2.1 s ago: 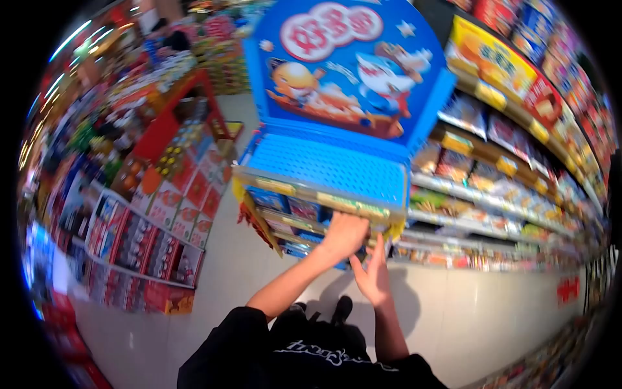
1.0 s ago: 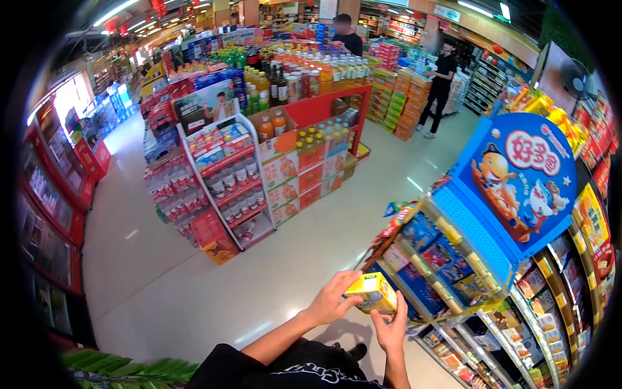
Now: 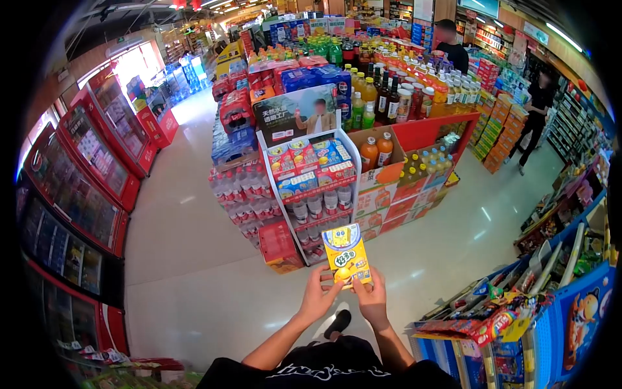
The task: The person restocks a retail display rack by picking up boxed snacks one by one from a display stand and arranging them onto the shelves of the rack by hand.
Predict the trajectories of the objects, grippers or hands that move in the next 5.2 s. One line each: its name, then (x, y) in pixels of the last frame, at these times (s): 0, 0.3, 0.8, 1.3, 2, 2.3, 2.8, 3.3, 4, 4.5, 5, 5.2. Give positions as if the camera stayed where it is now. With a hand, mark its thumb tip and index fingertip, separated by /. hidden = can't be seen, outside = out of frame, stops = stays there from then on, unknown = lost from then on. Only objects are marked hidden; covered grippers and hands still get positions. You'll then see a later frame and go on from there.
yellow snack box: (346, 256) (350, 215) (334, 154) (325, 149) (322, 144) (326, 149) stops
left hand: (342, 285)/(328, 266) (346, 239)/(335, 223) (327, 169)/(321, 156) (320, 161)/(318, 151) (320, 160)/(318, 149) (327, 167)/(324, 153) (390, 257)/(400, 240) (359, 279)/(370, 268) (363, 264)/(374, 256) (375, 311)/(388, 303) (398, 369)/(419, 366) (422, 386)/(445, 380)
right hand: (355, 281)/(363, 266) (358, 235)/(367, 226) (340, 167)/(350, 161) (332, 158)/(341, 154) (338, 161)/(351, 156) (368, 209)/(384, 205) (406, 305)/(421, 307) (399, 298)/(417, 305) (393, 289)/(412, 300) (400, 340)/(417, 351) outside outside

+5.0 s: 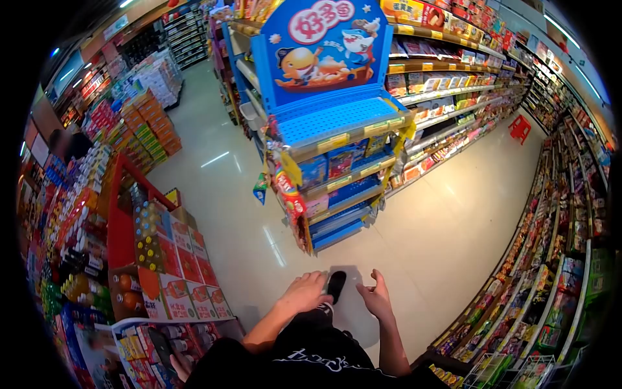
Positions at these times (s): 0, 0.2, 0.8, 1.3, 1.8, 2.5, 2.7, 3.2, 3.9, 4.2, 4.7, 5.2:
yellow snack box: hidden hidden hidden hidden (390, 156) (358, 224) (324, 264) (266, 338) (170, 348) (143, 332) (119, 328) (119, 331)
left hand: (327, 299)/(324, 275) (349, 267)/(343, 242) (383, 160)/(381, 143) (387, 145)/(382, 136) (393, 162)/(389, 149) (368, 236)/(351, 233) (333, 284)/(311, 293) (290, 346)/(281, 355) (178, 357)/(173, 365) (148, 344)/(143, 349) (126, 338)/(120, 340) (129, 340)/(121, 341)
right hand: (358, 285)/(375, 269) (373, 265)/(388, 250) (395, 167)/(399, 154) (400, 165)/(395, 148) (412, 162)/(403, 145) (379, 213)/(372, 198) (347, 252)/(335, 239) (274, 330)/(263, 322) (168, 342)/(161, 335) (144, 331)/(136, 322) (119, 334)/(110, 326) (120, 337)/(112, 331)

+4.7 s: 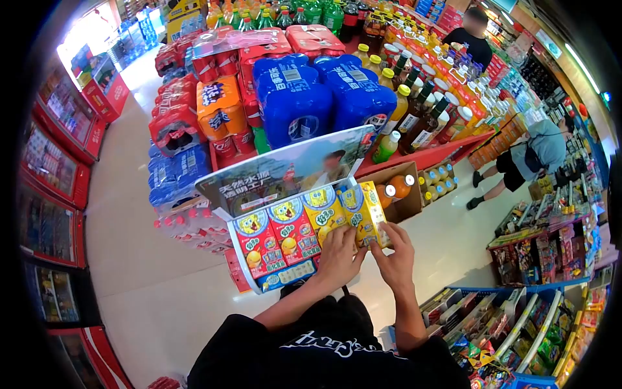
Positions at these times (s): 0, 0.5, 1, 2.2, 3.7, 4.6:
yellow snack box: (364, 214) (353, 202) stops
left hand: (363, 250)/(353, 228) (355, 246)/(347, 220) (364, 251)/(358, 223) outside outside outside
right hand: (373, 244)/(382, 225) (357, 227)/(364, 208) (371, 262)/(392, 240) outside outside outside

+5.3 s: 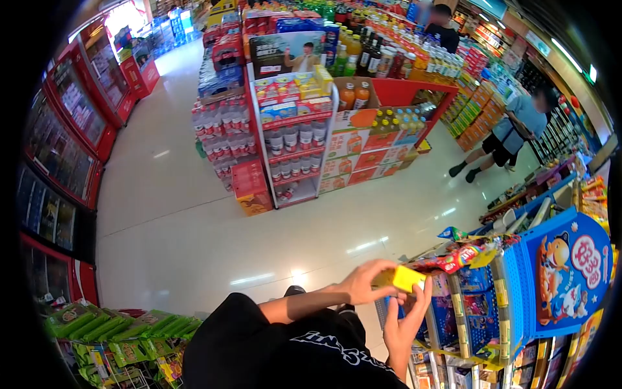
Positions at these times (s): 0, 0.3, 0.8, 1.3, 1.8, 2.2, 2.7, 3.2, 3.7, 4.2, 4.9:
yellow snack box: (403, 280) (303, 225) (281, 153) (290, 115) (307, 82) stops
left hand: (388, 290)/(392, 267) (284, 217)/(275, 213) (270, 156)/(260, 147) (280, 119)/(275, 117) (297, 86)/(292, 81) (305, 85)/(296, 77) (309, 86)/(296, 78) (304, 116)/(304, 107) (302, 169)/(316, 165) (336, 291)/(363, 281) (371, 385)/(395, 373)
right hand: (394, 301)/(416, 284) (313, 244)/(327, 220) (291, 156)/(298, 147) (303, 114)/(308, 110) (313, 86)/(320, 83) (313, 85)/(327, 81) (318, 86)/(329, 78) (302, 122)/(317, 113) (293, 166)/(314, 162) (335, 274)/(362, 280) (374, 369)/(394, 377)

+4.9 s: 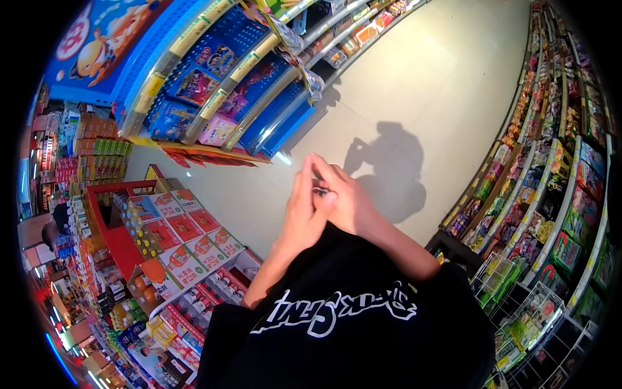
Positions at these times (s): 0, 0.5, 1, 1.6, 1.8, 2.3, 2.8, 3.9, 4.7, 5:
yellow snack box: (153, 325) (153, 325) (153, 325) (153, 325) (153, 325) (153, 325) (153, 325) (152, 329) (152, 325) (158, 310)
left hand: (333, 195)/(308, 158) (296, 69)/(269, 48) (261, 76)/(254, 79) (306, 186)/(300, 182) (324, 207)/(319, 201) (287, 292)/(284, 286) (255, 344)/(253, 338) (153, 339)/(154, 338) (159, 338)/(158, 331) (164, 325)/(161, 321)
right hand: (313, 196)/(314, 155) (274, 74)/(279, 46) (264, 94)/(251, 78) (310, 193)/(289, 184) (326, 209)/(303, 203) (292, 293)/(276, 291) (260, 341)/(251, 341) (151, 334)/(142, 331) (151, 345)/(144, 341) (164, 331)/(153, 324)

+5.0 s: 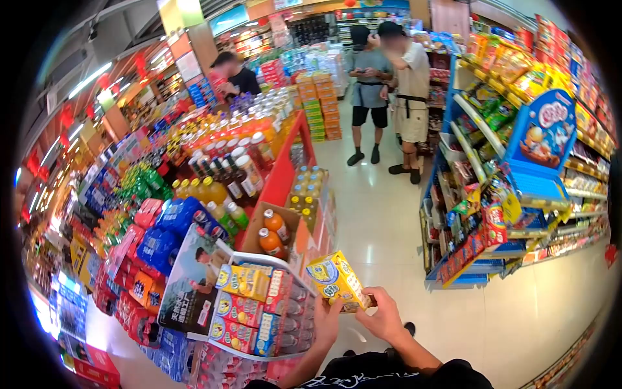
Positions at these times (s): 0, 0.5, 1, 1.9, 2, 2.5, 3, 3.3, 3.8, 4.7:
yellow snack box: (338, 281) (493, 273) (553, 243) (529, 159) (527, 159) (521, 159) (521, 160) (521, 160) (521, 160) hidden
left hand: (339, 301)/(331, 291) (497, 290)/(487, 278) (551, 257)/(550, 235) (525, 165)/(520, 156) (525, 167)/(520, 158) (520, 168)/(515, 159) (515, 238)/(507, 230) (500, 326)/(484, 329) (480, 340)/(461, 342) (319, 364)/(306, 365)
right hand: (357, 310)/(364, 292) (510, 295)/(518, 282) (557, 256)/(561, 248) (539, 166)/(539, 164) (538, 169)/(538, 166) (535, 173)/(531, 166) (551, 194)/(548, 177) (542, 242)/(536, 220) (498, 318)/(484, 298) (268, 342)/(255, 327)

